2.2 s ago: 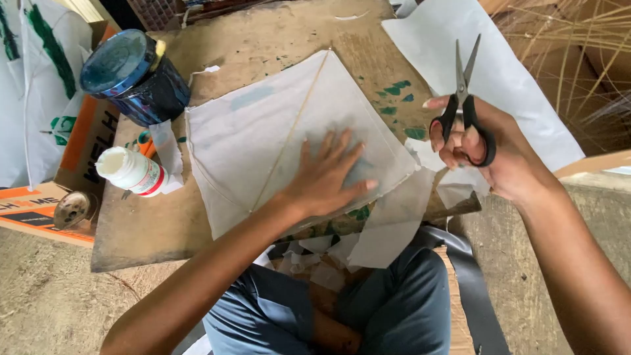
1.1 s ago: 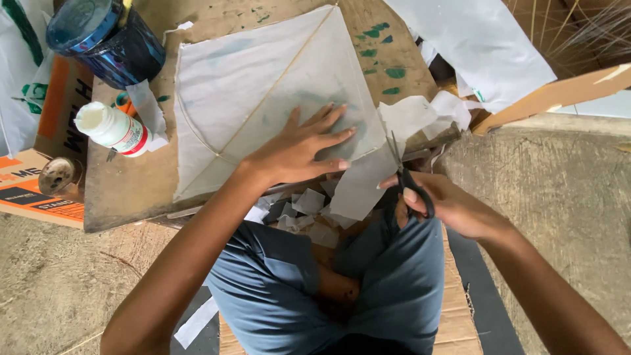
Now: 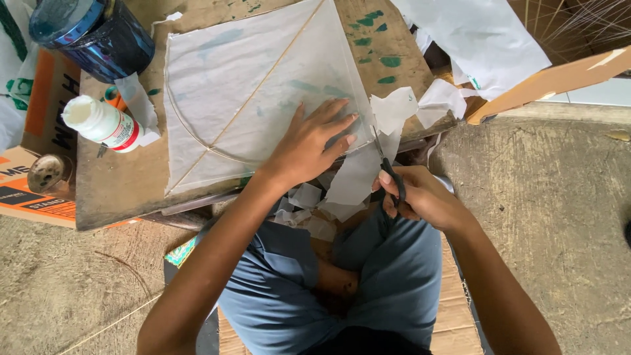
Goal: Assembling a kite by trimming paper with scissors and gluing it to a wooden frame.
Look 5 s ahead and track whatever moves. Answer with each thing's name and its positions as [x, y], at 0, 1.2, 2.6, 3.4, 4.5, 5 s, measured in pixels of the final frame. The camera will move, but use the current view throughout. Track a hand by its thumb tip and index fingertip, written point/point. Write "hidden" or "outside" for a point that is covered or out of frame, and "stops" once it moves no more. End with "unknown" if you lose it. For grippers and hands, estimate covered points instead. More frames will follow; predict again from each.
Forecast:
white paper kite with wooden frame: [264, 91] [265, 102] [261, 105] [261, 115] stops
black-handled scissors: [385, 166] [388, 171] [380, 167] [378, 173] [373, 169] [372, 167]
left hand: [352, 136]/[357, 118] [357, 140]/[361, 122] [349, 136]/[355, 121] [348, 139]/[354, 129] [348, 150]/[352, 136] [345, 157]/[352, 143]
right hand: [375, 171]/[386, 204] [377, 178]/[389, 210] [372, 176]/[382, 201] [367, 181]/[380, 207] [365, 174]/[373, 205] [364, 172]/[372, 203]

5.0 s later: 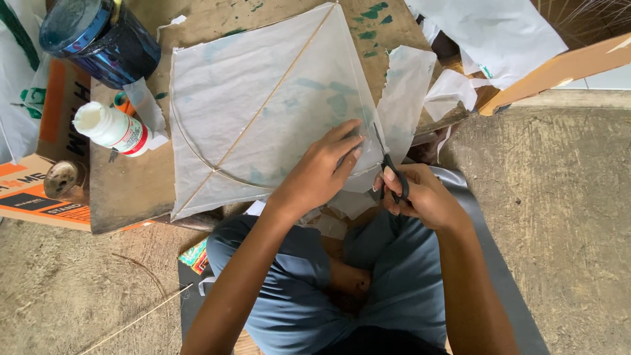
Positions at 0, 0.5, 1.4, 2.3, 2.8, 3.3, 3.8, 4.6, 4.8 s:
white paper kite with wooden frame: [272, 108] [273, 111] [272, 121] [273, 130] [273, 130] [275, 129] [274, 131] [276, 149] [277, 150]
black-handled scissors: [386, 160] [385, 159] [382, 159] [382, 160] [382, 157] [381, 152] [380, 147] [383, 162] [383, 160]
left hand: [358, 150]/[364, 136] [352, 137]/[353, 117] [353, 159]/[360, 138] [347, 143]/[352, 122] [352, 156]/[356, 133] [353, 158]/[359, 136] [351, 158]/[359, 136] [359, 174]/[365, 147] [347, 152]/[349, 129]

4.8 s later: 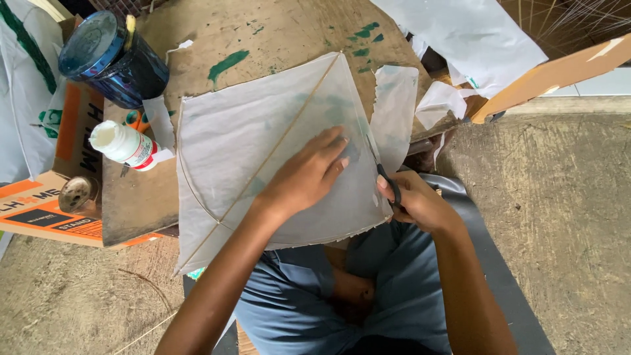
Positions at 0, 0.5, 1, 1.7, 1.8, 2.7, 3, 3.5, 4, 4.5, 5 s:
left hand: [344, 161]/[346, 140] [345, 172]/[347, 146] [345, 177]/[346, 153] [346, 177]/[347, 152] [347, 177]/[347, 152] [348, 182]/[349, 156] [346, 188]/[349, 160] [347, 191]/[349, 164] [347, 190]/[349, 165] [349, 150]/[352, 128] [356, 144]/[354, 118]
right hand: [377, 181]/[378, 204] [370, 176]/[384, 202] [368, 178]/[385, 203] [362, 171]/[387, 197] [366, 165]/[390, 193] [357, 165]/[379, 193] [370, 171]/[390, 198] [368, 173]/[383, 203] [370, 169]/[386, 200] [370, 168]/[389, 196] [365, 165]/[379, 194]

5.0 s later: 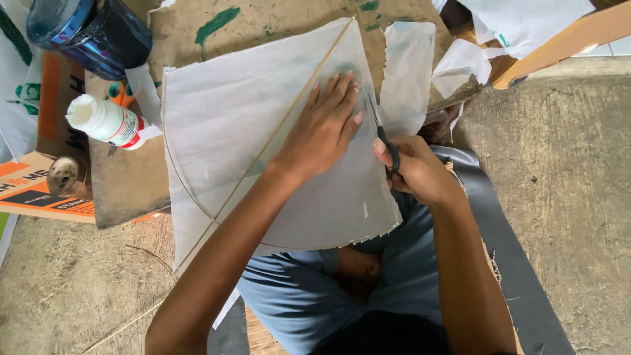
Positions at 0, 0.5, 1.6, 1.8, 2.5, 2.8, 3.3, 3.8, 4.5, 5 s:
white paper kite with wooden frame: [276, 146] [276, 150] [272, 158] [272, 160] [254, 169] [255, 171] [257, 173] [261, 173] [262, 176] [261, 179]
black-handled scissors: [381, 132] [380, 132] [382, 133] [385, 141] [385, 147] [374, 151] [370, 138] [370, 134] [371, 134] [388, 124]
left hand: [360, 116]/[358, 85] [361, 123]/[359, 93] [361, 138]/[361, 105] [358, 139]/[356, 106] [344, 148]/[342, 114] [346, 155]/[345, 121] [347, 151]/[345, 118] [349, 156]/[348, 122] [348, 161]/[349, 128] [347, 161]/[350, 128]
right hand: [370, 140]/[385, 173] [368, 136]/[378, 171] [374, 140]/[380, 174] [379, 148]/[386, 185] [373, 158]/[389, 190] [363, 164]/[379, 190] [361, 152]/[367, 177] [359, 142]/[366, 173] [360, 140]/[367, 172] [378, 125]/[375, 157]

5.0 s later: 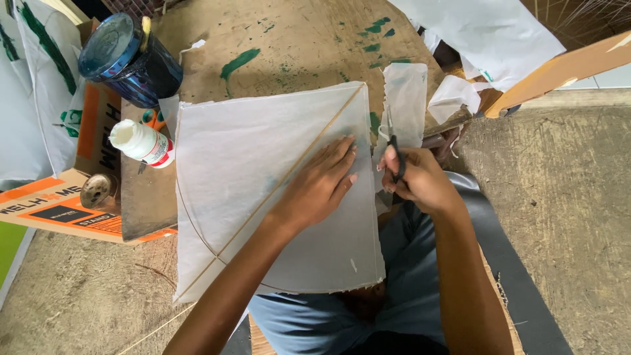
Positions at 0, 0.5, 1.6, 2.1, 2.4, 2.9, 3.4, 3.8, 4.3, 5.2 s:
white paper kite with wooden frame: [278, 192] [282, 160] [295, 76] [297, 65] [297, 60] stops
black-handled scissors: [392, 144] [405, 137] [406, 79] [395, 81] [400, 70] [402, 73] [400, 73] [402, 75] [394, 78] [434, 54]
left hand: [356, 176]/[358, 148] [362, 141]/[360, 114] [361, 50]/[364, 34] [380, 36]/[387, 23] [391, 26]/[396, 15] [413, 50]/[418, 36] [412, 46]/[417, 37] [414, 47]/[419, 39] [406, 45]/[415, 27] [224, 71]/[219, 56]
right hand: [383, 144]/[381, 173] [395, 148]/[384, 130] [426, 56]/[407, 5] [428, 51]/[411, 9] [435, 43]/outside [433, 40]/outside [432, 39]/outside [433, 42]/outside [455, 11]/outside [255, 60]/[230, 17]

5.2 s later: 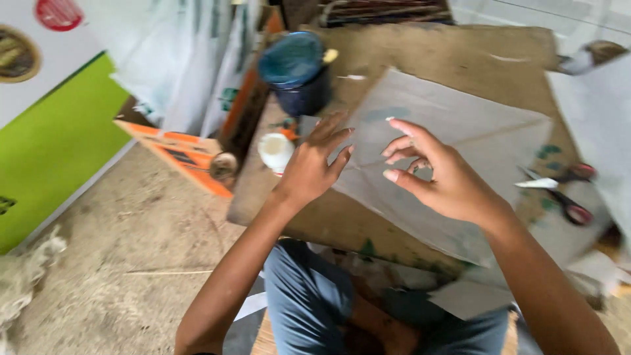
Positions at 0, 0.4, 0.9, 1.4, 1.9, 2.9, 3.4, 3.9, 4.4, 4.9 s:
white paper kite with wooden frame: [439, 158] [439, 158] [439, 158] [439, 158] [439, 158] [439, 158] [439, 158] [438, 154] [430, 150] [432, 146]
white glue bottle with red label: [278, 155] [272, 156] [262, 156] [276, 167] [273, 169] [270, 164] [251, 156] stops
left hand: [351, 150]/[353, 132] [262, 140]/[269, 125] [248, 136]/[263, 126] [272, 151]/[287, 140] [266, 156]/[281, 145] [257, 151]/[273, 138] [215, 156]/[221, 128] [319, 165]/[330, 147] [302, 163]/[315, 150] [297, 163]/[305, 148]
right hand: [391, 174]/[388, 125] [279, 175]/[267, 139] [273, 182]/[276, 173] [300, 200]/[293, 180] [293, 206]/[283, 175] [297, 194]/[277, 175] [349, 174]/[339, 142] [380, 161]/[378, 130] [341, 177]/[329, 149] [322, 186]/[314, 161]

